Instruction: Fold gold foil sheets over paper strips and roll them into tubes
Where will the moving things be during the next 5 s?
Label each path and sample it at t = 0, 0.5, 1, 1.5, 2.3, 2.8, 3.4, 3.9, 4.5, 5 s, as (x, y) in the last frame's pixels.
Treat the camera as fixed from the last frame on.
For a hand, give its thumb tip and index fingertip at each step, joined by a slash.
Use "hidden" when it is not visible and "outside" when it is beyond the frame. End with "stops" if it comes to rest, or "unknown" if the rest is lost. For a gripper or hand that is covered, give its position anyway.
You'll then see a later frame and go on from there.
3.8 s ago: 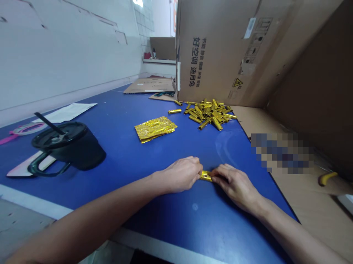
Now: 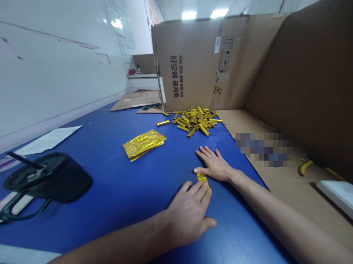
left hand: (218, 222)/(213, 191) (225, 236)/(213, 195) (226, 227)/(213, 192) (229, 233)/(213, 190) (225, 233)/(211, 192) (203, 196)/(197, 176) (211, 214)/(200, 178) (231, 244)/(210, 193) (232, 249)/(209, 195) (196, 214)/(195, 186)

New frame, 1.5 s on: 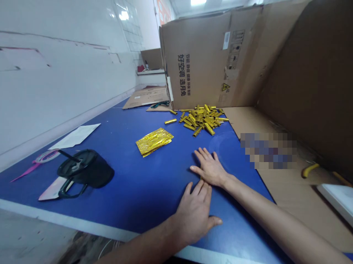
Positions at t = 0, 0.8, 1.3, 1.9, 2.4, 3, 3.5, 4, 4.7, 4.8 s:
left hand: (224, 221)/(214, 186) (222, 221)/(212, 187) (204, 190)/(200, 173) (211, 205)/(203, 174) (225, 230)/(211, 188) (226, 233)/(210, 190) (198, 204)/(198, 181) (216, 210)/(207, 176) (208, 202)/(203, 174) (207, 203)/(202, 174)
right hand: (192, 167)/(195, 152) (190, 158)/(194, 147) unknown

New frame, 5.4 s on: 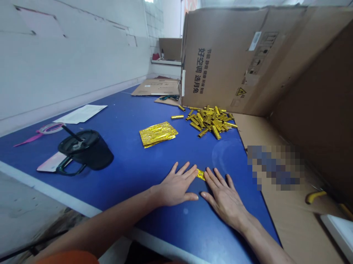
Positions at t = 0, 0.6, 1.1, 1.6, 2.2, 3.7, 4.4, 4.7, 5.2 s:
left hand: (198, 198)/(200, 172) (197, 196)/(200, 172) (197, 178)/(196, 176) (199, 175)/(196, 168) (195, 173)/(193, 170) (198, 164)/(195, 169) (197, 159)/(194, 168) (196, 159)/(190, 167) (192, 159)/(191, 162)
right hand: (203, 192)/(203, 173) (208, 184)/(204, 178) (209, 176)/(207, 180) (209, 171)/(206, 174) (202, 175)/(208, 177) (200, 174)/(207, 187) (200, 174)/(202, 188) (198, 176)/(204, 190) (197, 179)/(203, 190)

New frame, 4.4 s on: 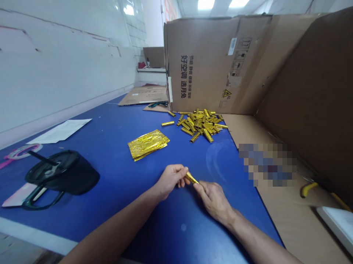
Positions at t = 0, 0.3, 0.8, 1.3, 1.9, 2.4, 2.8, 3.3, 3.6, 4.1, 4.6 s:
folded gold foil strip: (191, 178) (191, 180) (189, 181) (188, 177) (188, 180) (189, 177) (189, 177) (190, 176) (193, 181) (183, 169) (195, 176)
left hand: (190, 168)/(188, 178) (189, 168)/(185, 177) (186, 168)/(185, 171) (195, 177)/(192, 174) (187, 165)/(182, 175) (189, 170)/(187, 169) (194, 177)/(190, 178) (190, 176)/(190, 170) (195, 181)/(191, 180) (179, 158)/(177, 166) (188, 169)/(188, 171)
right hand: (195, 183)/(200, 198) (194, 185)/(202, 200) (192, 189)/(201, 200) (194, 184)/(198, 199) (194, 187)/(202, 201) (197, 181)/(199, 196) (195, 184)/(198, 195) (197, 182)/(201, 193) (193, 186)/(201, 197) (197, 185)/(206, 197) (204, 172)/(201, 193)

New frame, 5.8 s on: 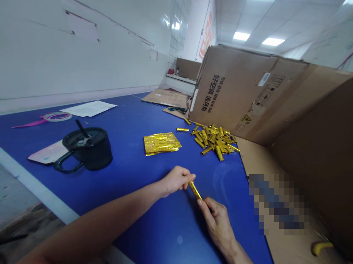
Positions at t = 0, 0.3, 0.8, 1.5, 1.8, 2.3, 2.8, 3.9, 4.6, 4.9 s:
folded gold foil strip: (195, 190) (198, 188) (199, 194) (197, 195) (199, 187) (204, 196) (204, 203) (197, 192) stops
left hand: (199, 175)/(192, 185) (199, 177)/(195, 182) (199, 187)/(197, 190) (197, 183)/(195, 186) (197, 180)/(195, 184) (202, 204)/(203, 207) (202, 209)/(202, 213) (201, 185)/(196, 189) (200, 183)/(193, 187) (198, 183)/(192, 187)
right hand: (200, 202)/(206, 218) (206, 195)/(204, 207) (203, 196)/(208, 210) (204, 197)/(208, 212) (208, 193)/(209, 206) (212, 191)/(210, 204) (213, 189)/(212, 205) (201, 199)/(204, 213) (205, 194)/(211, 210) (205, 196)/(204, 207)

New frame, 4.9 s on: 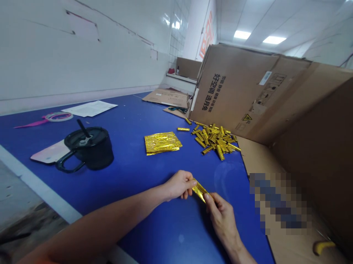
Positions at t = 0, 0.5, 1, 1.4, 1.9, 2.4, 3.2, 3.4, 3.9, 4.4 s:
folded gold foil strip: (200, 191) (200, 190) (200, 189) (202, 188) (198, 187) (207, 199) (209, 201) (206, 200) (204, 190) (197, 192)
left hand: (199, 183)/(193, 187) (198, 179)/(199, 182) (197, 180)/(196, 181) (199, 180)/(199, 176) (203, 188)/(197, 188) (203, 210)/(197, 208) (206, 211)/(197, 209) (205, 209)/(195, 207) (201, 185)/(194, 186) (204, 195)/(199, 199)
right hand: (206, 196)/(205, 207) (206, 195)/(203, 187) (206, 194)/(203, 188) (205, 193)/(205, 205) (202, 196)/(202, 211) (219, 188)/(219, 202) (214, 190)/(220, 211) (216, 189)/(221, 209) (212, 194)/(214, 208) (204, 200)/(211, 214)

